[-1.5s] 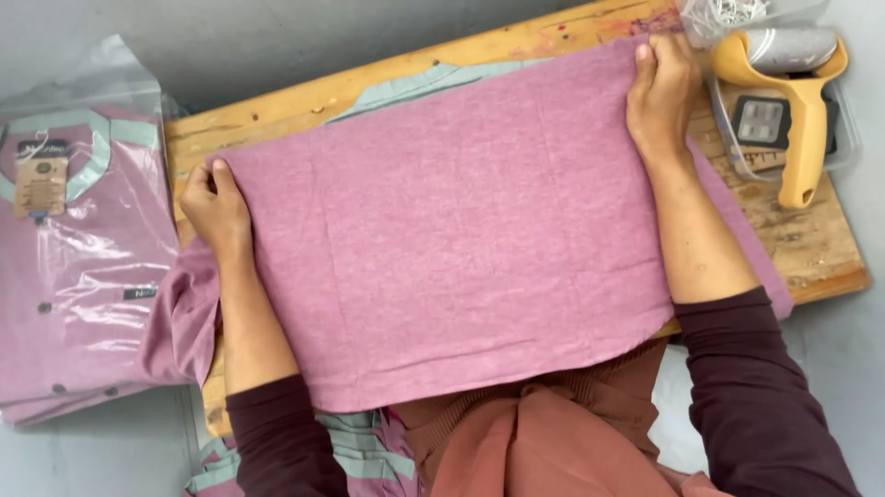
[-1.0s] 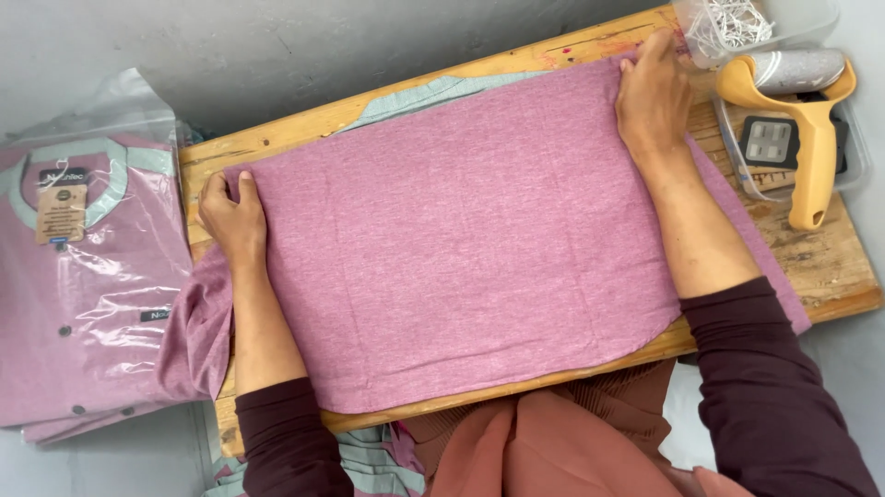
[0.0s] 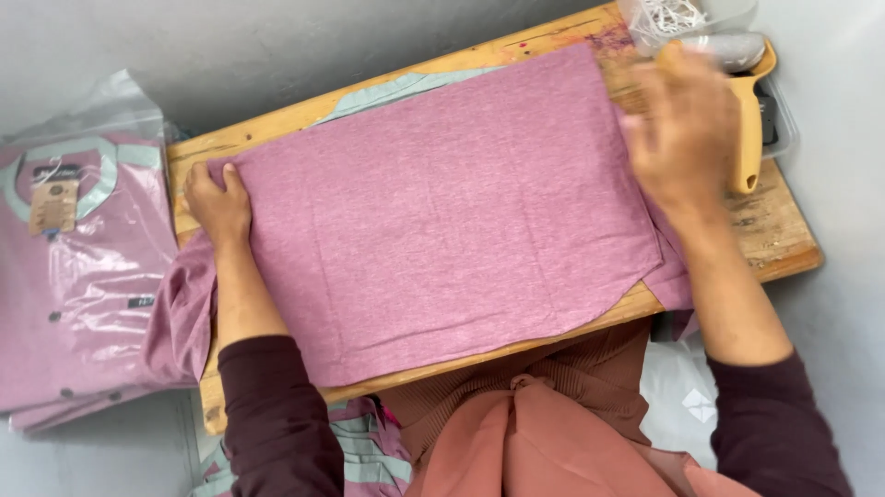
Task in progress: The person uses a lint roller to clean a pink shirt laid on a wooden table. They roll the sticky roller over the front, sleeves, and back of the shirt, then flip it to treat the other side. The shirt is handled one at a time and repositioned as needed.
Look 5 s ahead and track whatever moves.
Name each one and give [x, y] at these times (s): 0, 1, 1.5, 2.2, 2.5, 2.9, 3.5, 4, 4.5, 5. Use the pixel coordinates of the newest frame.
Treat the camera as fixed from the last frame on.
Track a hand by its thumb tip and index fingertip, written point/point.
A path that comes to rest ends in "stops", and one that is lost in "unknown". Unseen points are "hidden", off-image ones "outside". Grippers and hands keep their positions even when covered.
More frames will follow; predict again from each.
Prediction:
yellow-handled lint roller: [737, 83] [258, 156] [320, 191] [267, 148] [420, 120] [527, 137] [560, 200] [529, 67] [663, 262] [514, 229]
left hand: [227, 167]/[219, 178] [143, 203]/[146, 184] [186, 179]/[183, 171] [214, 164]/[209, 171] [219, 166]/[209, 171] [217, 166]/[208, 173] [215, 164]/[204, 169] [214, 167]/[205, 175] [210, 169]/[202, 177] [274, 294]/[240, 262]
right hand: [628, 114]/[637, 67] [258, 182]/[250, 164] [318, 220]/[302, 197] [285, 159]/[261, 143] [443, 129]/[418, 113] [543, 157]/[524, 129] [581, 237]/[565, 201] [555, 96]/[547, 67] [679, 305]/[670, 264] [554, 276]/[532, 243]

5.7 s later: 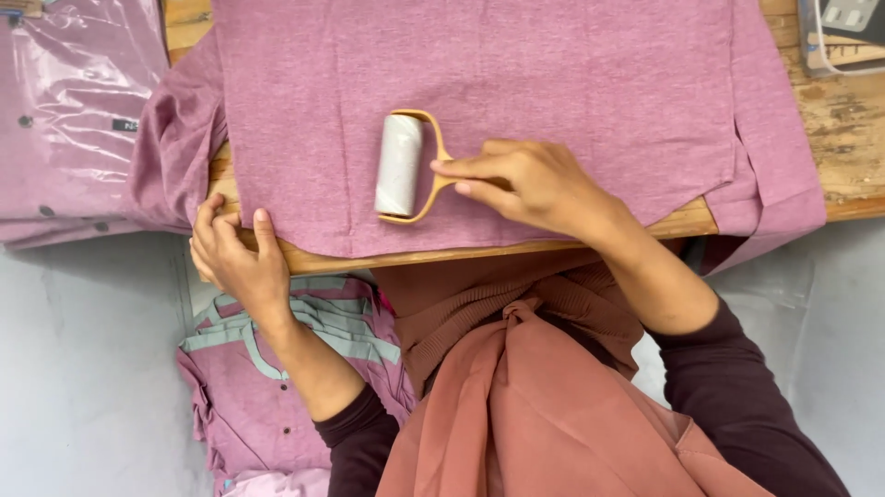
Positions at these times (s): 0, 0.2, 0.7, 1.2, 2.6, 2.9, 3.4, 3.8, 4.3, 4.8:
yellow-handled lint roller: [420, 167] [553, 190] [349, 200] [457, 186] outside [438, 45] outside [633, 32] outside [656, 40]
left hand: [262, 210]/[247, 225] [257, 213]/[244, 228] [209, 239]/[192, 214] [244, 214]/[232, 208] [210, 24]/[205, 3] [213, 17]/outside [221, 12]/[211, 14] [221, 15]/[211, 22] stops
right hand: [467, 181]/[448, 170] [599, 205]/[581, 191] [383, 209]/[370, 204] [489, 195]/[462, 178] outside [474, 62]/[451, 31] outside [679, 43]/[652, 20] outside [688, 65]/[673, 35]

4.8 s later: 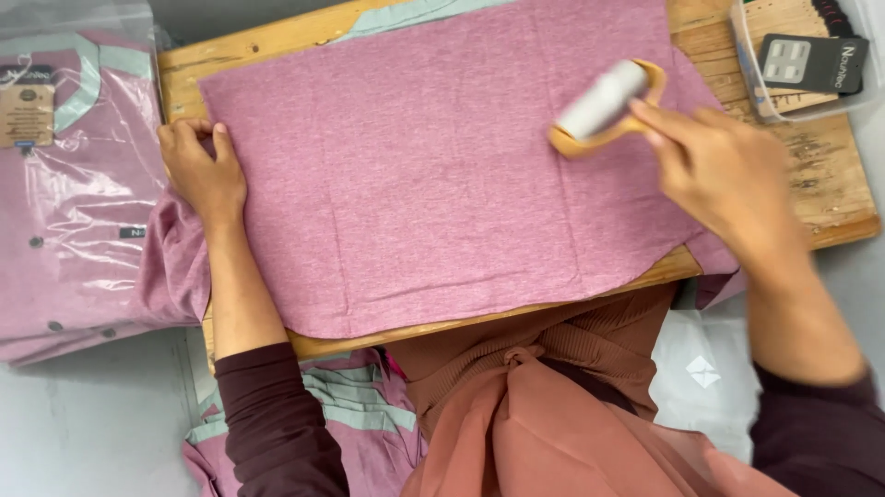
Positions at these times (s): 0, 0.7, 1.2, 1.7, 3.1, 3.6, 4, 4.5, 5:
yellow-handled lint roller: [617, 112] [683, 151] [590, 39] [637, 62] [612, 242] [306, 131] [319, 128] [357, 83] [403, 96]
left hand: [215, 126]/[207, 132] [214, 131]/[207, 136] [209, 131]/[204, 139] [215, 134]/[204, 137] [213, 125]/[205, 136] [162, 130]/[173, 122] [176, 121]/[190, 129] [187, 118]/[197, 131] [197, 119]/[200, 130]
right hand: [649, 131]/[631, 106] [711, 184]/[697, 147] [612, 77]/[603, 40] [659, 92]/[648, 63] [671, 261]/[631, 235] [339, 140]/[318, 119] [351, 137]/[332, 118] [384, 84]/[368, 72] [439, 111]/[417, 89]

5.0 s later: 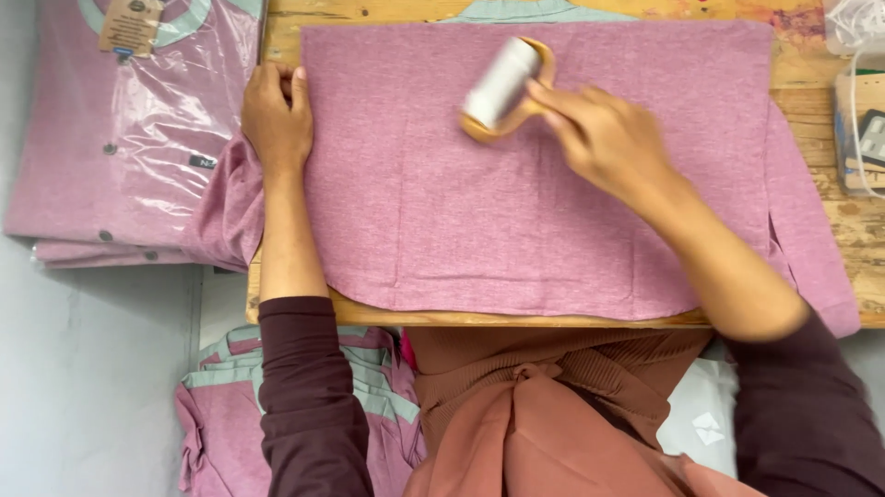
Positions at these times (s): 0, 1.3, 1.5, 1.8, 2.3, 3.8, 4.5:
yellow-handled lint roller: [514, 92] [708, 186] [614, 68] [630, 91] [732, 158] [615, 38] [714, 237]
right hand: [548, 114]/[529, 89] [741, 218]/[731, 190] [645, 96]/[632, 72] [657, 124]/[647, 95] [758, 194]/[752, 165] [657, 51]/[663, 64] [755, 278]/[742, 237]

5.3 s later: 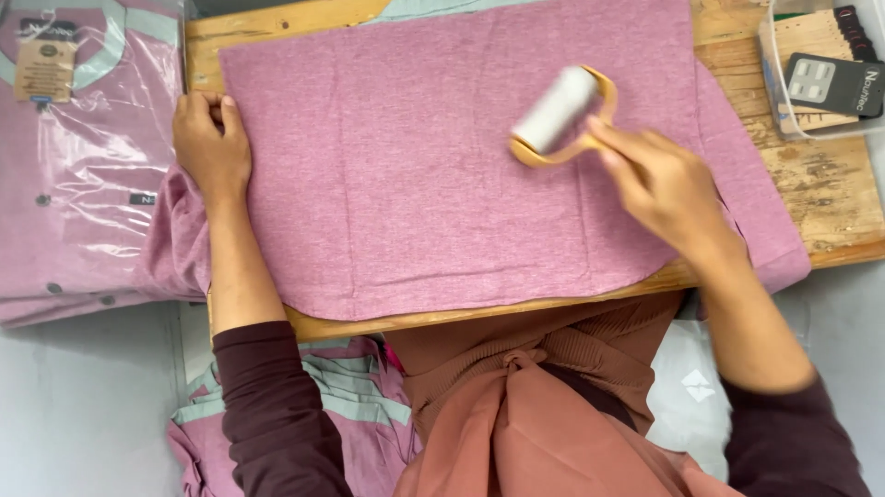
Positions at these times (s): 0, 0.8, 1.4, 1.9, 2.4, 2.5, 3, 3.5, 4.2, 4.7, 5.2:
yellow-handled lint roller: [570, 121] [525, 194] [485, 269] [484, 262] [406, 255] [327, 260] [436, 193] [270, 112] [294, 76] [460, 101] [497, 56]
left hand: [225, 101]/[222, 107] [223, 101]/[224, 113] [221, 101]/[222, 111] [220, 98]/[222, 111] [170, 75]/[205, 78] [159, 73]/[204, 78] [154, 79]/[205, 81] [154, 92]/[195, 83] [217, 105]/[212, 90] [225, 106]/[226, 105] [225, 108]/[226, 106]
right hand: [606, 158]/[591, 132] [576, 220]/[555, 198] [532, 279]/[501, 265] [528, 272]/[501, 256] [448, 270]/[418, 259] [363, 271]/[338, 258] [469, 211]/[443, 195] [291, 125]/[277, 109] [313, 79]/[300, 69] [491, 115]/[472, 95] [530, 71]/[517, 52]

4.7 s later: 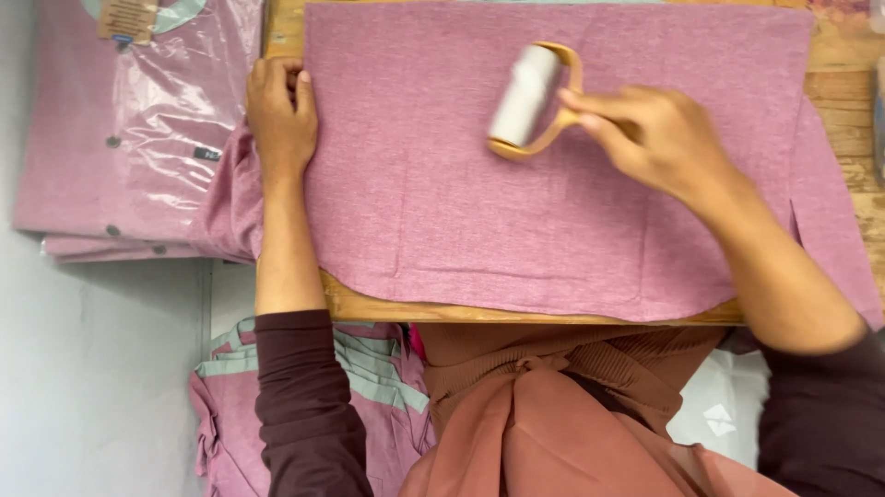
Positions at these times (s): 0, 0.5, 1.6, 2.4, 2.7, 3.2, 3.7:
pink shirt with grey-green yoke: [532, 159] [532, 159] [532, 159] [567, 185] [565, 208] [597, 209] [555, 221]
yellow-handled lint roller: [542, 104] [594, 60] [694, 41] outside outside outside outside
left hand: [299, 76]/[299, 74] [298, 77]/[298, 75] [297, 83]/[297, 80] [336, 171]/[330, 191] [326, 297]/[335, 312] [702, 108]/[743, 72] [613, 133]/[623, 114]
right hand: [581, 124]/[563, 100] [628, 83]/[616, 60] [747, 45]/[749, 67] outside outside [677, 374]/[677, 362] [583, 341]/[558, 350]

